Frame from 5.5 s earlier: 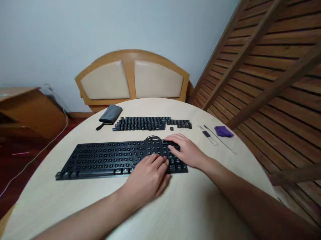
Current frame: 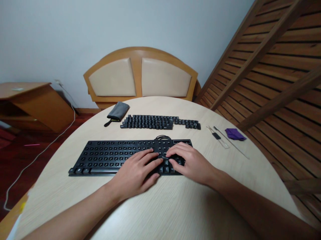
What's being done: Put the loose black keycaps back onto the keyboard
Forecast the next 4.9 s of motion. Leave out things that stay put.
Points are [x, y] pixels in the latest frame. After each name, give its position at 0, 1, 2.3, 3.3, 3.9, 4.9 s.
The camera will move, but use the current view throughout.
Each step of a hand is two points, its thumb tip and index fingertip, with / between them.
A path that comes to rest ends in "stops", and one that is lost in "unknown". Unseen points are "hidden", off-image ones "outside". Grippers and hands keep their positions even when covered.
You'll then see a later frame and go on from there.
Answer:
black keyboard: [136, 157] [136, 157] [161, 154] stops
wide black keycap: [168, 127] [168, 127] [168, 127] [172, 132] [174, 150] [178, 157]
left hand: [157, 173]/[163, 160] [156, 175]/[166, 164] [156, 170]/[160, 161] [159, 169]/[161, 157] [171, 151]/[174, 150] [174, 158]/[180, 157]
right hand: [171, 160]/[167, 158] [169, 163]/[167, 163] [185, 141]/[186, 145] [176, 133]/[175, 131] [178, 151]/[175, 150] [181, 158]/[180, 157]

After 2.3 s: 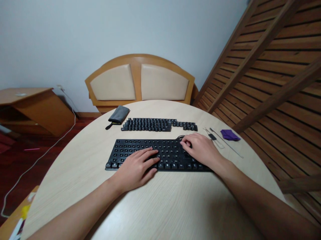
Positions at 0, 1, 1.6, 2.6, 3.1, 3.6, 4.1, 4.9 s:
wide black keycap: [167, 130] [170, 133] [172, 150] [176, 157] [176, 157] [175, 159] stops
left hand: [155, 169]/[160, 161] [158, 169]/[160, 157] [170, 152]/[172, 150] [172, 158]/[177, 157] [172, 158]/[178, 156] [172, 160]/[177, 158] [173, 162]/[175, 159] [172, 162]/[174, 162]
right hand: [182, 142]/[184, 146] [174, 135]/[173, 133] [176, 152]/[173, 150] [179, 157]/[178, 157] [179, 158]/[179, 158] [179, 160]/[178, 159] stops

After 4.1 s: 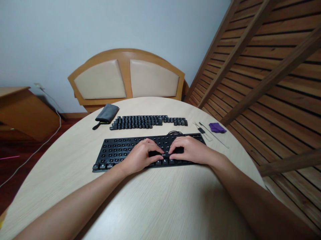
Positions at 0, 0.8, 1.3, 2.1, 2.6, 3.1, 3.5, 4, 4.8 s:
small black keycap: [151, 127] [151, 127] [151, 127] [151, 127] [151, 127] [151, 127] [155, 129] [155, 150] [158, 155]
left hand: [164, 158]/[166, 154] [163, 158]/[165, 158] [165, 158]/[167, 158] [163, 157]/[166, 157] [150, 131]/[151, 130] [150, 128]/[151, 127] [154, 131]/[155, 129] [153, 152]/[156, 150] [155, 157]/[157, 155]
right hand: [170, 157]/[169, 155] [171, 156]/[169, 156] [170, 157]/[169, 156] [170, 164]/[169, 156] [172, 162]/[169, 156] [172, 162]/[169, 157] [171, 161]/[169, 156] [167, 155]/[170, 156] [167, 155]/[167, 156]

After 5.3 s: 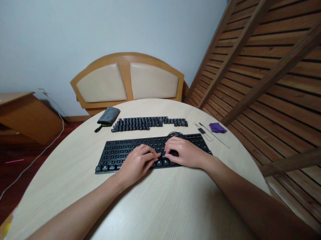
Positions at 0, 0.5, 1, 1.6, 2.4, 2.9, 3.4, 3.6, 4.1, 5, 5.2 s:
small black keycap: [148, 129] [148, 129] [148, 129] [148, 129] [148, 129] [147, 129] [147, 128] [147, 128] [150, 147] [152, 153] [152, 154]
left hand: [158, 159]/[162, 158] [158, 159]/[159, 158] [157, 158]/[158, 158] [158, 158]/[159, 157] [157, 157]/[158, 157] [145, 133]/[146, 129] [147, 130]/[149, 127] [148, 129]/[149, 128] [149, 149]/[152, 147] [151, 156]/[153, 154] [151, 156]/[154, 154]
right hand: [166, 156]/[167, 157] [165, 156]/[163, 157] [160, 158]/[159, 156] stops

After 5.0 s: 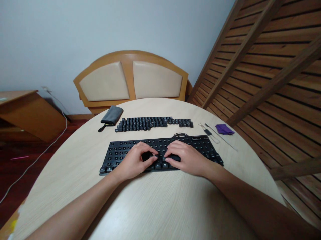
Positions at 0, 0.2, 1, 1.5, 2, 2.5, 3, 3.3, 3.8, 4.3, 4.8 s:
left hand: [156, 158]/[158, 155] [156, 158]/[159, 156] [158, 159]/[162, 156] [158, 161]/[160, 159] [158, 161]/[160, 158] [157, 160]/[158, 159] [160, 160]/[158, 162] [158, 160]/[158, 162] [158, 161]/[158, 161] [158, 159]/[159, 160] [149, 136]/[150, 135]

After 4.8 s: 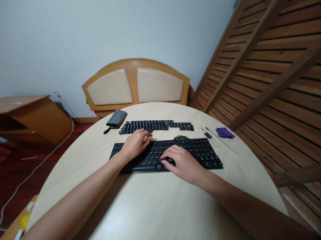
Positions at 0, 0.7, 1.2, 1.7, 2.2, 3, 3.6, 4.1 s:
small black keycap: [151, 131] [151, 132] [156, 144] [154, 156] [153, 157] [154, 158] stops
left hand: [151, 138]/[152, 138] [150, 133]/[152, 132] [155, 148]/[157, 144] [152, 159]/[155, 156] [152, 159]/[155, 157] [153, 161]/[159, 157] [152, 162]/[160, 158] [154, 162]/[156, 162]
right hand: [163, 161]/[161, 160] [163, 162]/[161, 161] [163, 161]/[162, 160] [161, 167]/[157, 160] stops

